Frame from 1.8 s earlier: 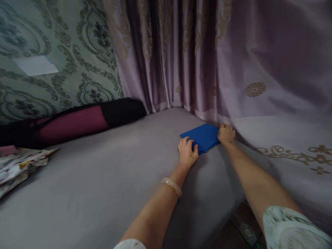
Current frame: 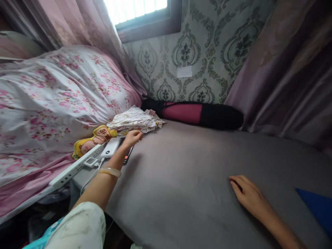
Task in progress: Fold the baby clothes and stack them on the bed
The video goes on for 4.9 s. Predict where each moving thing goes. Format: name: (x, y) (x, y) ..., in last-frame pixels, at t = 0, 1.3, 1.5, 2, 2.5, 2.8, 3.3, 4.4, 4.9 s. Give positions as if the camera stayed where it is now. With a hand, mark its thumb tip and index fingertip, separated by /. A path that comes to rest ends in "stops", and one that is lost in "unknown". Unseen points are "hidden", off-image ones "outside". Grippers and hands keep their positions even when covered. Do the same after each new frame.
white baby shirt with hippo print: (141, 119) (159, 125) (162, 126) (192, 139) (196, 143) (209, 159) (205, 190) (203, 145) (207, 138)
right hand: (232, 182)/(227, 180) (221, 179)/(216, 177) (222, 179)/(216, 177) (202, 158)/(204, 156) (216, 148)/(214, 149) (235, 148)/(232, 150) (221, 168)/(222, 166) (251, 139)/(249, 137) (243, 130)/(243, 130)

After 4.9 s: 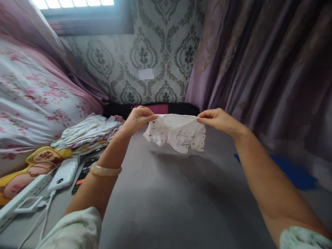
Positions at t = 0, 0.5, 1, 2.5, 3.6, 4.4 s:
white baby shirt with hippo print: (175, 133) (176, 134) (180, 137) (176, 171) (174, 160) (174, 157)
left hand: (159, 117)/(157, 118) (163, 120)/(159, 120) (163, 116)/(161, 119) (161, 145)/(161, 147) (164, 137)/(159, 140) (142, 152)/(143, 147)
right hand: (197, 121)/(197, 121) (197, 124)/(196, 124) (196, 116)/(195, 118) (187, 145)/(186, 147) (181, 137)/(185, 139) (210, 157)/(206, 151)

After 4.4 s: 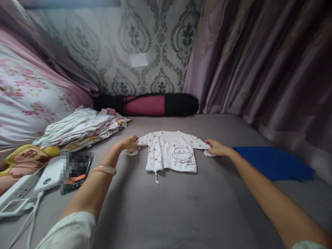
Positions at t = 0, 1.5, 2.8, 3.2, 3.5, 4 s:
left hand: (138, 147)/(139, 141) (129, 136)/(127, 133) (161, 162)/(157, 163) (157, 161)/(157, 162) (162, 154)/(161, 156) (171, 164)/(172, 162)
right hand: (208, 151)/(204, 144) (215, 140)/(214, 139) (164, 160)/(167, 157) (169, 157)/(169, 158) (170, 150)/(169, 150) (169, 152)/(167, 153)

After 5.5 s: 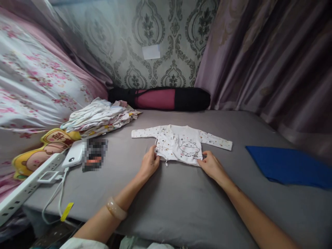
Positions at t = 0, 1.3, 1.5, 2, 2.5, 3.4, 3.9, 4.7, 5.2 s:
left hand: (157, 156)/(158, 147) (171, 154)/(175, 155) (174, 154)/(174, 156) (172, 154)/(173, 156) (173, 154)/(164, 145) (174, 151)/(172, 153) (172, 152)/(172, 146) (177, 155)/(176, 146) (171, 152)/(171, 147)
right hand: (199, 159)/(202, 154) (174, 136)/(174, 135) (174, 135)/(174, 135) (178, 130)/(176, 130) (161, 133)/(165, 127) (182, 134)/(179, 133) (181, 133)/(179, 129) (178, 144)/(177, 137) (191, 152)/(192, 143)

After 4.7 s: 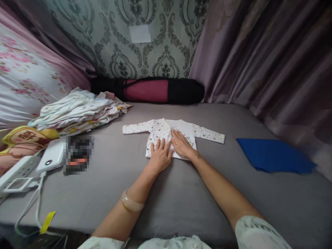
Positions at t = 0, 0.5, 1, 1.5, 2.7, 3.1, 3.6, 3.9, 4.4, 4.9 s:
left hand: (172, 151)/(170, 141) (165, 148)/(165, 143) (146, 142)/(146, 145) (150, 141)/(147, 144) unknown
right hand: (172, 140)/(171, 132) (186, 147)/(186, 137) (167, 148)/(166, 139) (170, 151)/(167, 144) (150, 155)/(148, 153) (155, 145)/(155, 148) (174, 144)/(174, 135) (173, 145)/(174, 136) (173, 145)/(174, 136) (176, 144)/(180, 135)

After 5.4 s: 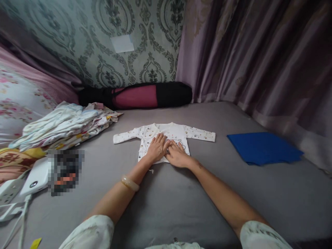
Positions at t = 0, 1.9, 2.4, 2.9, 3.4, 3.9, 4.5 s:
left hand: (168, 144)/(167, 138) (189, 138)/(186, 126) (178, 131)/(174, 122) (162, 126)/(160, 124) (158, 129)/(160, 128) (159, 132)/(160, 129) (157, 135)/(161, 132)
right hand: (167, 153)/(165, 145) (199, 114)/(198, 116) (190, 116)/(188, 116) (182, 115)/(175, 118) (181, 124)/(179, 122) (172, 131)/(178, 126) (173, 131)/(178, 126)

